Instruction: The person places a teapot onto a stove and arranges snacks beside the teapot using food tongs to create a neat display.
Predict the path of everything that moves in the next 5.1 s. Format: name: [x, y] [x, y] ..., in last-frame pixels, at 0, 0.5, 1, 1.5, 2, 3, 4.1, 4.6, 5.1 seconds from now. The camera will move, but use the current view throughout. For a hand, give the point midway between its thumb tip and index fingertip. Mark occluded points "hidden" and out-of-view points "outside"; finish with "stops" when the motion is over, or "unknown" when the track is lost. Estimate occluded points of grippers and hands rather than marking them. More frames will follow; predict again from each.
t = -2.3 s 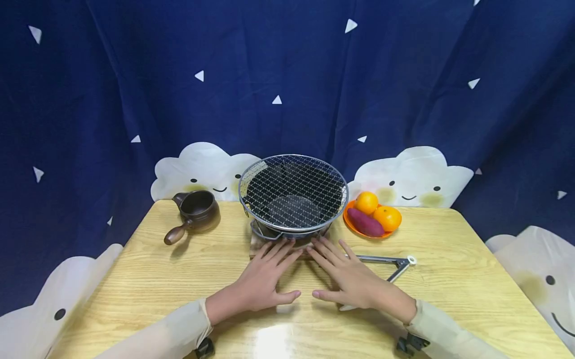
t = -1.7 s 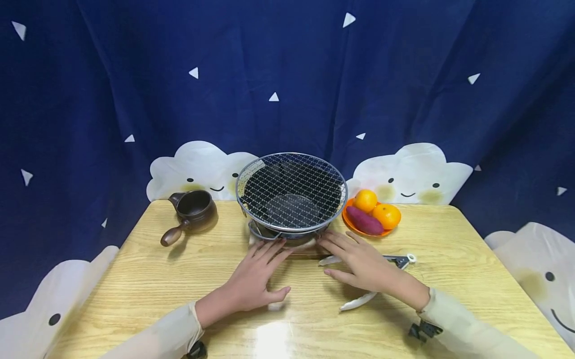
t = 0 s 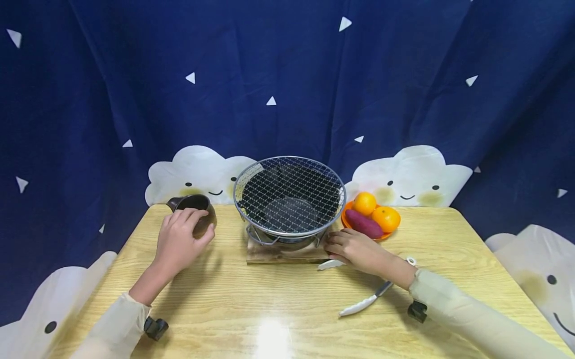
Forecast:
left hand: [212, 220] [203, 220] [202, 220] [203, 219] [206, 220] [200, 219] [193, 221] [190, 222] [185, 227]

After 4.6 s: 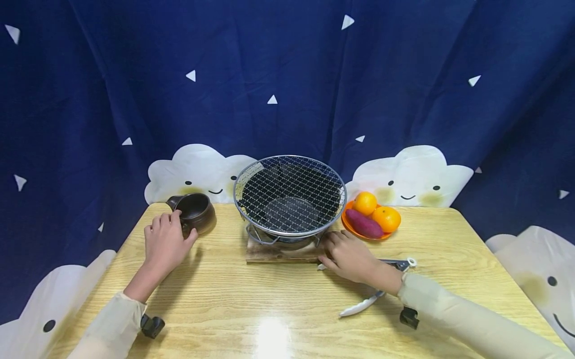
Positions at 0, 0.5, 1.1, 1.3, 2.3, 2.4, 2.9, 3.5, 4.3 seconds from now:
left hand: [189, 221] [185, 226] [183, 227] [184, 227] [180, 228] [180, 229] [180, 231] [179, 230] [178, 226]

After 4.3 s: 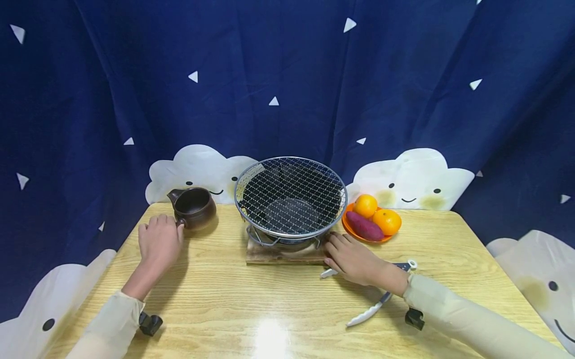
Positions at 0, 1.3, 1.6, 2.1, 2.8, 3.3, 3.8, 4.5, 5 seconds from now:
dark brown side-handled teapot: [194, 207] [196, 176] [197, 171] [202, 160] [225, 147] [243, 144] [258, 134] [280, 138] [284, 145]
left hand: [178, 227] [177, 201] [178, 195] [181, 184] [202, 166] [219, 161] [233, 150] [252, 148] [255, 151]

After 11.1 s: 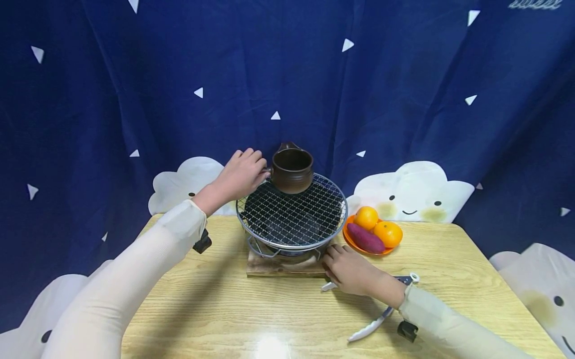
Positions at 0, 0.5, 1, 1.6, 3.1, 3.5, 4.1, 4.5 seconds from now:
left hand: [269, 171] [269, 171] [268, 167] [256, 173] [251, 255] [256, 262] [260, 266] [261, 265]
right hand: [327, 267] [327, 266] [327, 266] [327, 266] [334, 275] [344, 280] [355, 292] [364, 299]

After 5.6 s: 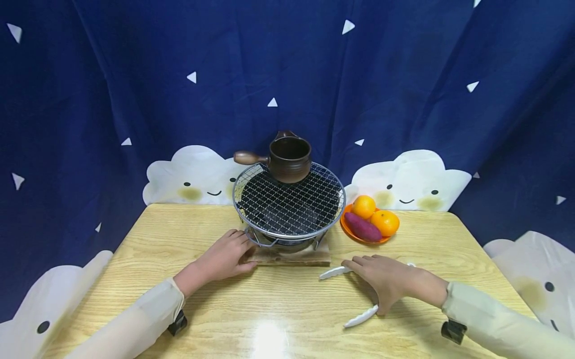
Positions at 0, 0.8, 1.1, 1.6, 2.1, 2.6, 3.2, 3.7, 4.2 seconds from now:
metal food tongs: [376, 289] [380, 270] [392, 255] [407, 219] [418, 208] [417, 208] [416, 207] [413, 206] [411, 207]
right hand: [362, 288] [363, 274] [371, 257] [379, 220] [394, 204] [393, 204] [395, 205] [393, 205] [390, 206]

